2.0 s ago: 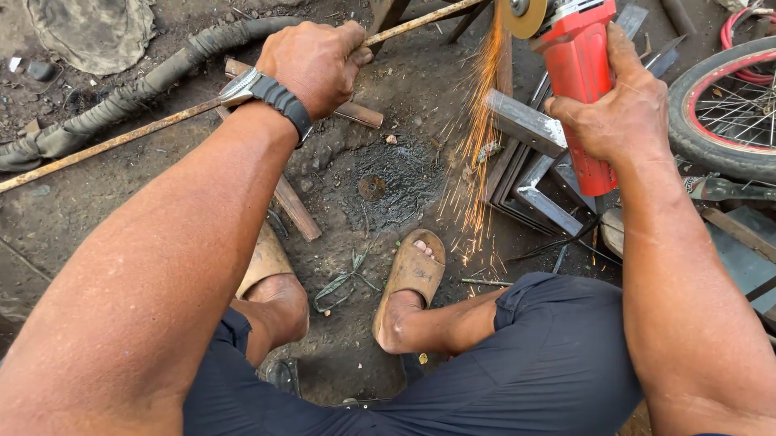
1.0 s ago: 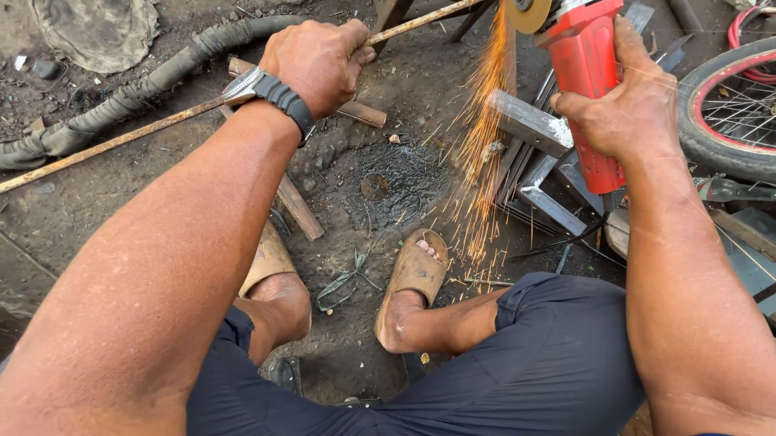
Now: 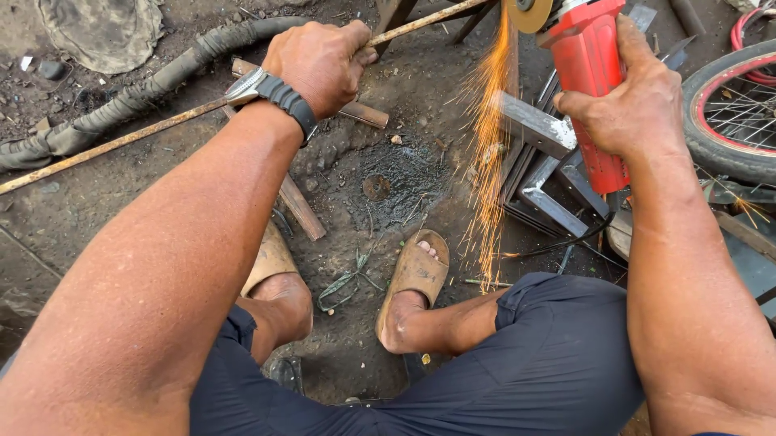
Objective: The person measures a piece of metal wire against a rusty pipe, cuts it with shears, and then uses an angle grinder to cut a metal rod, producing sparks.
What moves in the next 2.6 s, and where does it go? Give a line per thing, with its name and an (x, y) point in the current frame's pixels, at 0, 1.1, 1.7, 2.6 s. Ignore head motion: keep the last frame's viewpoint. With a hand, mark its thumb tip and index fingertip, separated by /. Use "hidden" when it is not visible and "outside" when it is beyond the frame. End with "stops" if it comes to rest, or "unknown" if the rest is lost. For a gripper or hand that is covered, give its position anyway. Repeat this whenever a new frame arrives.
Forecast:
right hand: (560, 99)/(618, 18) (561, 99)/(616, 18) (559, 99)/(613, 19) (571, 102)/(619, 34)

